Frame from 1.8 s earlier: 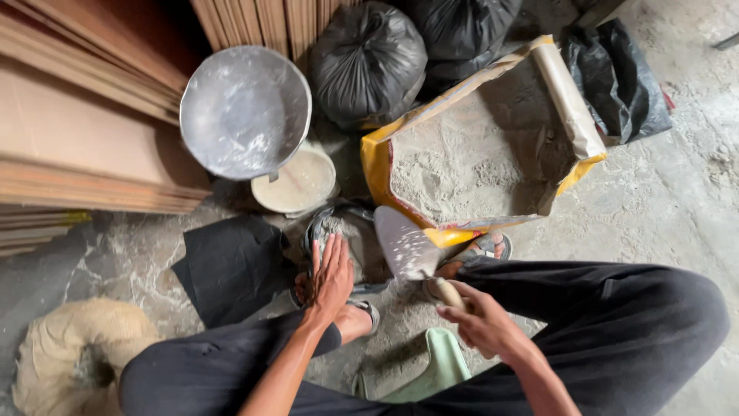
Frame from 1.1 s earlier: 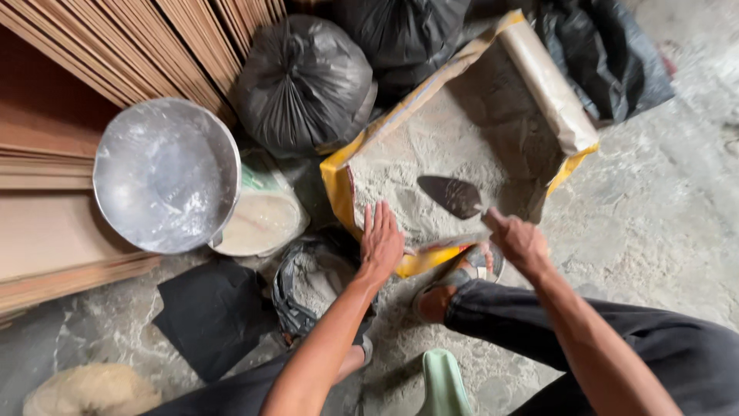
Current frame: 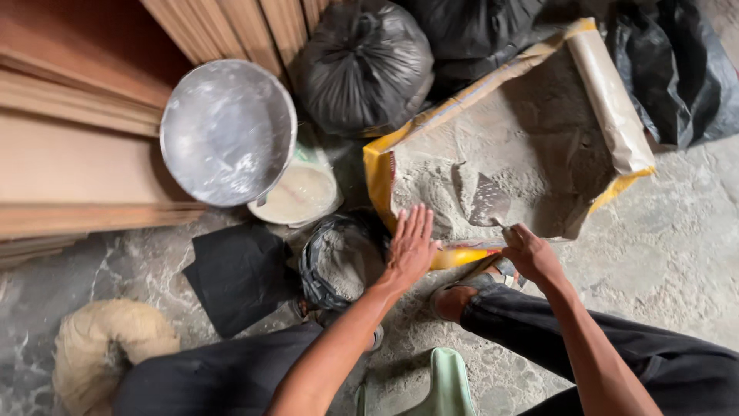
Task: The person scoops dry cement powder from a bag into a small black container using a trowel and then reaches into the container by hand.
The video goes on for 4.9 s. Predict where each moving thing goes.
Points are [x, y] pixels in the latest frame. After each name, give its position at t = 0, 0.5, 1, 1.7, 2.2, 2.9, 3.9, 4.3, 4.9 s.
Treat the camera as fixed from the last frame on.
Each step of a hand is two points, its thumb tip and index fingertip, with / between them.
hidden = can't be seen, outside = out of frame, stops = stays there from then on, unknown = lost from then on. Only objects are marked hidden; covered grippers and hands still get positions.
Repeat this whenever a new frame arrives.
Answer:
metal trowel with wooden handle: [491, 210] [473, 243] [380, 275] [361, 277] [397, 297] [488, 195] [453, 204] [475, 217] [414, 272]
left hand: [438, 243]/[431, 211] [372, 280]/[358, 256] [338, 296]/[323, 274] [337, 299]/[323, 276] [340, 275]/[330, 249] [413, 213]/[395, 182] [415, 222]/[397, 193] [420, 256]/[404, 225] [340, 293]/[328, 272]
right hand: [501, 251]/[509, 234] [495, 298]/[502, 274] [410, 324]/[402, 309] [380, 326]/[373, 302] [415, 357]/[423, 328] [490, 236]/[497, 221] [454, 247]/[460, 239] [470, 267]/[482, 249] [442, 328]/[439, 307]

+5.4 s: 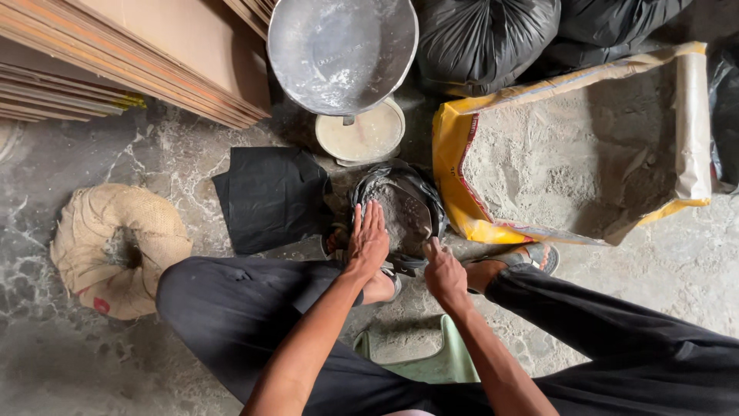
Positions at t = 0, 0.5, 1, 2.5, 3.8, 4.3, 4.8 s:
metal trowel with wooden handle: [418, 228] [436, 230] [535, 208] [534, 191] [434, 230] [527, 232] [561, 211]
left hand: [386, 231]/[380, 207] [384, 217]/[382, 191] [492, 179]/[494, 156] [493, 204]/[484, 175] [385, 232]/[382, 205] [444, 200]/[449, 175] [482, 217]/[476, 189]
right hand: [434, 266]/[427, 246] [445, 290]/[445, 264] [536, 259]/[542, 256] [529, 240]/[532, 243] [448, 283]/[444, 252] [531, 299]/[526, 290] [588, 249]/[584, 232]

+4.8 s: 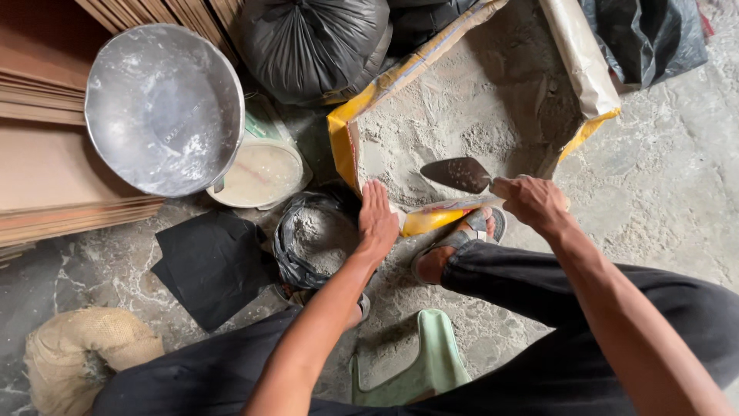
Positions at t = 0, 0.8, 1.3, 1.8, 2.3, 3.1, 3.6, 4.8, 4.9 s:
metal trowel with wooden handle: [471, 178] [447, 181] [446, 185] [441, 206] [347, 250] [333, 253] [334, 252] [414, 188] [407, 188]
left hand: [398, 213]/[382, 188] [398, 215]/[384, 190] [405, 206]/[391, 179] [372, 242]/[356, 216] [308, 274]/[295, 252] [310, 278]/[296, 254] [309, 278]/[294, 253] [381, 195]/[367, 170] [380, 196]/[366, 169]
right hand: [509, 207]/[501, 190] [470, 207]/[465, 188] [464, 223]/[467, 203] [462, 260]/[467, 236] [374, 284]/[369, 263] [372, 295]/[355, 271] [369, 293]/[354, 268] [439, 218]/[438, 218] [426, 220]/[423, 212]

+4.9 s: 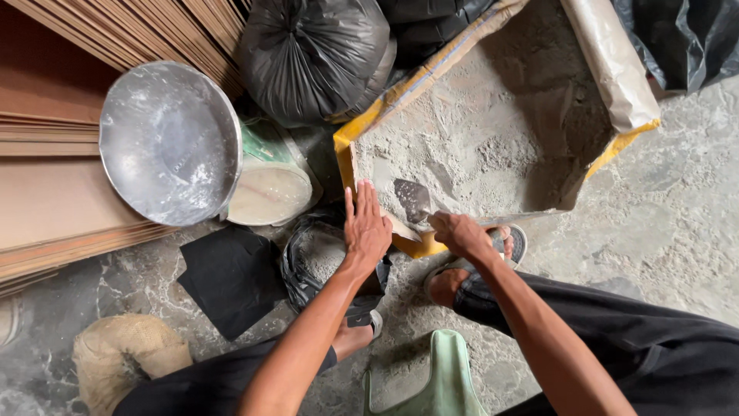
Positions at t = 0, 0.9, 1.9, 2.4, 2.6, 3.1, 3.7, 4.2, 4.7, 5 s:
metal trowel with wooden handle: [418, 206] [455, 206] [352, 264] [358, 278] [398, 270] [449, 212] [425, 204] [431, 228] [354, 272] [421, 233]
left hand: [386, 218]/[372, 190] [408, 246]/[395, 218] [326, 297]/[312, 273] [307, 271]/[294, 249] [331, 245]/[320, 220] [394, 225]/[376, 196] [392, 228]/[374, 198] [385, 254]/[372, 225] [312, 294]/[294, 273] [340, 279]/[325, 258]
right hand: [437, 240]/[435, 230] [469, 263]/[478, 234] [385, 309]/[369, 282] [392, 336]/[384, 301] [432, 333]/[435, 295] [476, 248]/[471, 237] [443, 244]/[443, 219] [458, 290]/[460, 252] [401, 316]/[378, 286] [426, 306]/[434, 273]

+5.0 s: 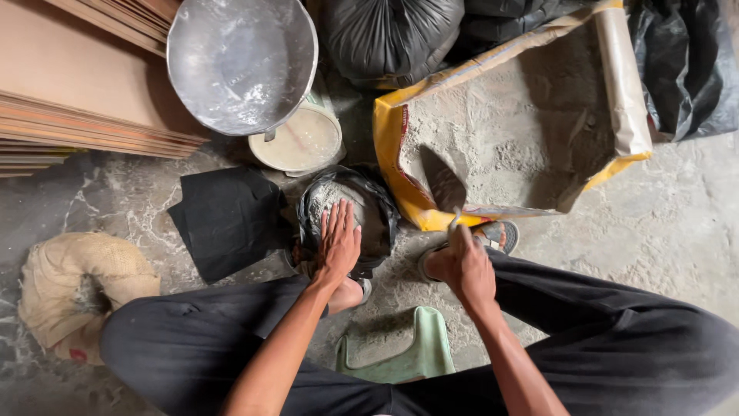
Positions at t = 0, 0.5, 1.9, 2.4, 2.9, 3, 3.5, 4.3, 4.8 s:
metal trowel with wooden handle: [449, 194] [393, 234] stops
small black plastic bag of cement: [346, 217] [346, 217] [323, 216] [327, 226] [224, 227] [191, 190] [186, 69] [233, 47] [233, 47]
left hand: [359, 226]/[350, 203] [318, 231]/[286, 214] [331, 265]/[330, 240] [335, 241]/[298, 223] [263, 189]/[158, 169] [232, 148]/[106, 119] [195, 2]/outside [244, 90]/[161, 37] [318, 253]/[283, 216]
right hand: [442, 258]/[453, 232] [418, 215]/[432, 198] [329, 223]/[337, 239] [320, 249]/[327, 260] [123, 225]/[120, 259] [37, 187]/[45, 227] outside/[68, 33] [222, 24]/outside [344, 243]/[342, 209]

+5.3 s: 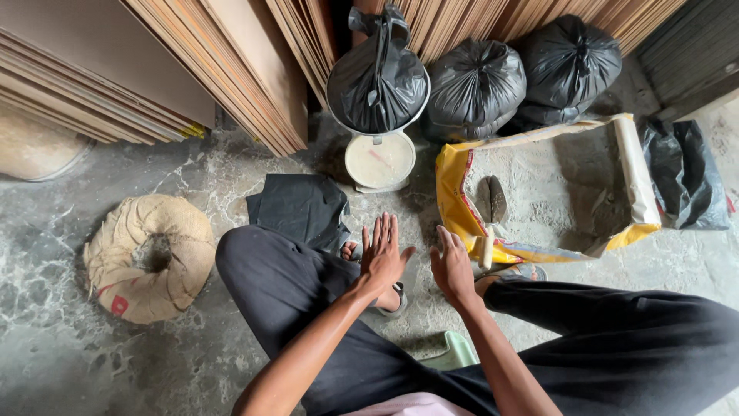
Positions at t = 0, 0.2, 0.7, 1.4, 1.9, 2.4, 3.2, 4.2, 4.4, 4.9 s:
small black plastic bag of cement: [378, 83] [378, 83] [378, 83] [368, 80] [364, 78] [391, 188] [400, 217] [405, 224] [408, 232] [406, 240]
left hand: [417, 249]/[393, 217] [416, 239]/[392, 207] [384, 142]/[354, 98] [384, 79]/[354, 57] [400, 70]/[349, 52] [418, 176]/[377, 158] [418, 230]/[410, 216] [428, 226]/[433, 207] [387, 207]/[385, 187] [383, 225]/[383, 227]
right hand: [434, 250]/[439, 227] [432, 241]/[437, 218] [409, 130]/[412, 112] [373, 31]/[377, 43] outside/[359, 21] [392, 132]/[390, 148] [412, 208]/[416, 223] [447, 217]/[447, 206] [438, 236]/[461, 228] [442, 216]/[441, 224]

